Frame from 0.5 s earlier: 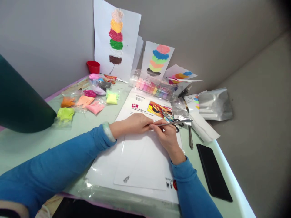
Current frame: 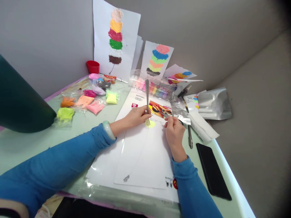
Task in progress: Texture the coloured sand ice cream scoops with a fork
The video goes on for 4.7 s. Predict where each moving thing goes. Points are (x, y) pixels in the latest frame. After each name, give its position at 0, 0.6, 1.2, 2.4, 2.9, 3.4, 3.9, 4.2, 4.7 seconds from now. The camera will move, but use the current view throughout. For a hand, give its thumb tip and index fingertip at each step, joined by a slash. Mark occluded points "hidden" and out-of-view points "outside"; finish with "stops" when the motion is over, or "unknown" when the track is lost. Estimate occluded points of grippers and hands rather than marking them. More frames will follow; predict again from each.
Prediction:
metal fork: (148, 103) (142, 106) (140, 106) (142, 107) (143, 108) (142, 106) stops
left hand: (150, 115)/(149, 116) (147, 116)/(148, 114) (143, 114)/(145, 114) (144, 116)/(147, 115) (146, 117)/(148, 117) (143, 116)/(146, 115) stops
right hand: (171, 117)/(165, 120) (164, 121)/(163, 123) (163, 121)/(162, 124) (159, 122)/(158, 124) stops

